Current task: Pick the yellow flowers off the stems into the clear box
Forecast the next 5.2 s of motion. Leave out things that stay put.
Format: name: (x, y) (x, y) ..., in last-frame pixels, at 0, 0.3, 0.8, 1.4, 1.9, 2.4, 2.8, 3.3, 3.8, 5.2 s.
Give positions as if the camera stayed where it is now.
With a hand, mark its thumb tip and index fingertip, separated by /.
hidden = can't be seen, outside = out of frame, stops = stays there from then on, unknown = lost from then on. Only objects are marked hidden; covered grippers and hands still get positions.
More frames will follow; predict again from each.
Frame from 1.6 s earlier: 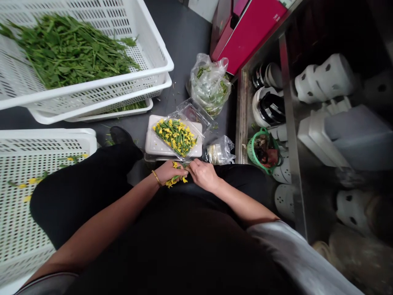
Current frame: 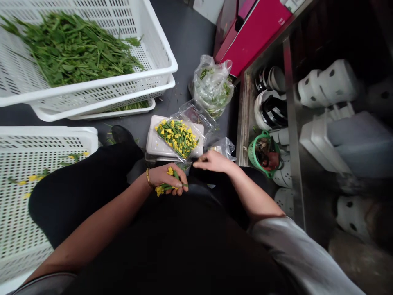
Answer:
bunch of yellow flowers with green stems: (167, 184) (169, 183) (173, 179) (173, 172) (174, 185) (173, 177) (170, 166) (171, 168) (174, 175) (172, 168)
left hand: (184, 186)/(187, 189) (186, 186)/(194, 185) (188, 176)/(192, 176) (185, 157)/(186, 166) (187, 183)/(190, 185) (188, 175)/(189, 171) (180, 153)/(177, 154) (185, 158)/(182, 158) (188, 166)/(185, 168) (185, 161)/(182, 160)
right hand: (193, 166)/(198, 169) (184, 157)/(185, 154) (190, 145)/(191, 144) (191, 156)/(191, 154) (195, 178)/(196, 181) (182, 141)/(181, 141) (183, 143)/(187, 143) (185, 150)/(186, 152) (186, 164)/(187, 163) (183, 171)/(184, 173)

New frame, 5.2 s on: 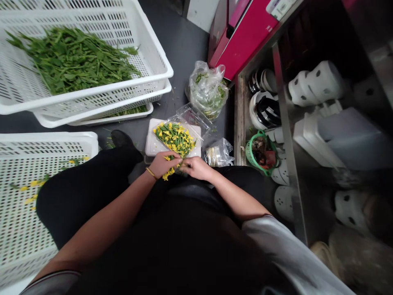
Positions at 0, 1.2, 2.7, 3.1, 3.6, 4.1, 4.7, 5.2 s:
bunch of yellow flowers with green stems: hidden hidden hidden (187, 163) (179, 159) (170, 155) (171, 164) (165, 159)
left hand: (183, 160)/(180, 160) (180, 157)/(176, 156) (78, 145)/(71, 137) (189, 173)/(189, 168) (186, 161)/(186, 159) (180, 153)/(180, 157) (178, 160)/(178, 162) (175, 150)/(176, 154)
right hand: (181, 170)/(183, 173) (186, 162)/(185, 163) (188, 142)/(189, 144) (191, 167)/(190, 171) (193, 174)/(191, 173) (198, 139)/(198, 141) (192, 168)/(194, 173) (189, 151)/(190, 148)

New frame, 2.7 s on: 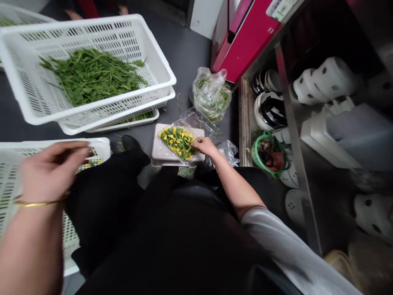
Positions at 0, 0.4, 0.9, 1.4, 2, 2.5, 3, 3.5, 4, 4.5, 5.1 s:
bunch of yellow flowers with green stems: hidden (189, 164) (182, 160) (174, 157) (174, 165) (169, 161) (178, 163) (173, 165) (169, 161) (169, 166) (176, 167)
left hand: (94, 148)/(88, 141) (191, 173)/(192, 169) (188, 162)/(188, 161) (183, 155)/(183, 158) (181, 161)/(180, 163) (178, 152)/(179, 156) (187, 162)/(185, 163) (172, 156)/(176, 161) (174, 152)/(175, 152) (180, 155)/(178, 158) (186, 163)/(184, 164)
right hand: (191, 145)/(192, 147) (193, 168)/(193, 172) (197, 175)/(195, 174) (201, 141)/(201, 143) (195, 169)/(197, 174) (192, 153)/(194, 150) (188, 167)/(190, 166) (187, 150)/(192, 152) (187, 160)/(188, 155) (187, 159)/(189, 160) (183, 155)/(185, 157)

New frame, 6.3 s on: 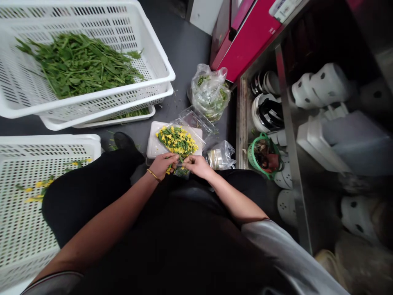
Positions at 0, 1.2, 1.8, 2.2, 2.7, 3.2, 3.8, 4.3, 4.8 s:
bunch of yellow flowers with green stems: (171, 168) (168, 166) (174, 179) (171, 174) (170, 172) (177, 175) (169, 171) (170, 171) (174, 175)
left hand: (181, 157)/(180, 159) (178, 155)/(180, 156) (186, 167)/(184, 172) (178, 165)/(186, 165) (183, 160)/(181, 163) (188, 175)/(189, 174) (179, 161)/(179, 162) (180, 159)/(181, 160) (187, 171)/(186, 171)
right hand: (182, 164)/(185, 166) (186, 147)/(191, 146) (183, 181)/(187, 181) (189, 145)/(192, 146) (194, 151)/(194, 152) (193, 171)/(194, 172) (187, 171)/(195, 172) (189, 141)/(189, 143) (186, 165)/(189, 166)

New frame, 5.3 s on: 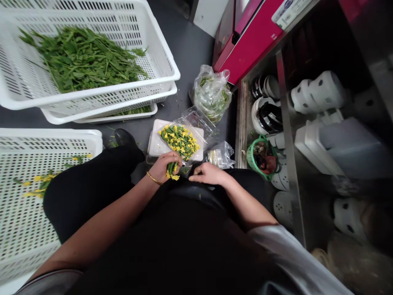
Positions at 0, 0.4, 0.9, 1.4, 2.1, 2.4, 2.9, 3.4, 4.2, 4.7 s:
bunch of yellow flowers with green stems: (173, 170) (174, 171) (174, 171) (181, 175) (166, 158) (168, 162) (172, 168) (173, 166) (176, 171) (177, 170)
left hand: (181, 158)/(181, 161) (186, 159)/(186, 162) (187, 162)/(184, 163) (190, 175)/(188, 175) (169, 146)/(171, 148) (175, 149)/(175, 152) (182, 152)/(181, 156) (182, 152)/(182, 153) (187, 157)/(183, 156) (190, 167)/(188, 166)
right hand: (189, 176)/(195, 177) (192, 150)/(192, 149) (185, 169)/(187, 171) (191, 167)/(193, 171) (181, 152)/(183, 149) (191, 150)/(193, 149) (186, 157)/(184, 154) (188, 155)/(187, 154) (184, 161)/(183, 158) (188, 160)/(190, 161)

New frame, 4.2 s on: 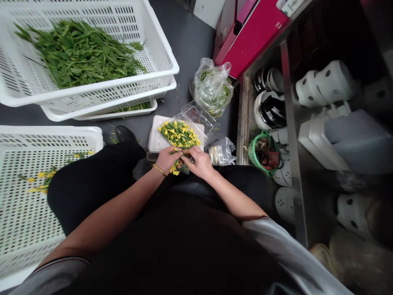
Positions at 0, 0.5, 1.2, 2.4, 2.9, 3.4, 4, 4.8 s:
small bunch of yellow flowers with green stems: hidden hidden hidden hidden (179, 168) (167, 152) (174, 159) (183, 168)
left hand: (187, 153)/(183, 152) (190, 162)/(188, 161) (187, 159)/(185, 157) unknown
right hand: (184, 157)/(183, 154) (188, 155)/(190, 157) (190, 161)/(191, 163) (188, 138)/(189, 139) (198, 146)/(196, 147) (171, 167)/(174, 171) (191, 140)/(191, 140) (189, 161)/(192, 162)

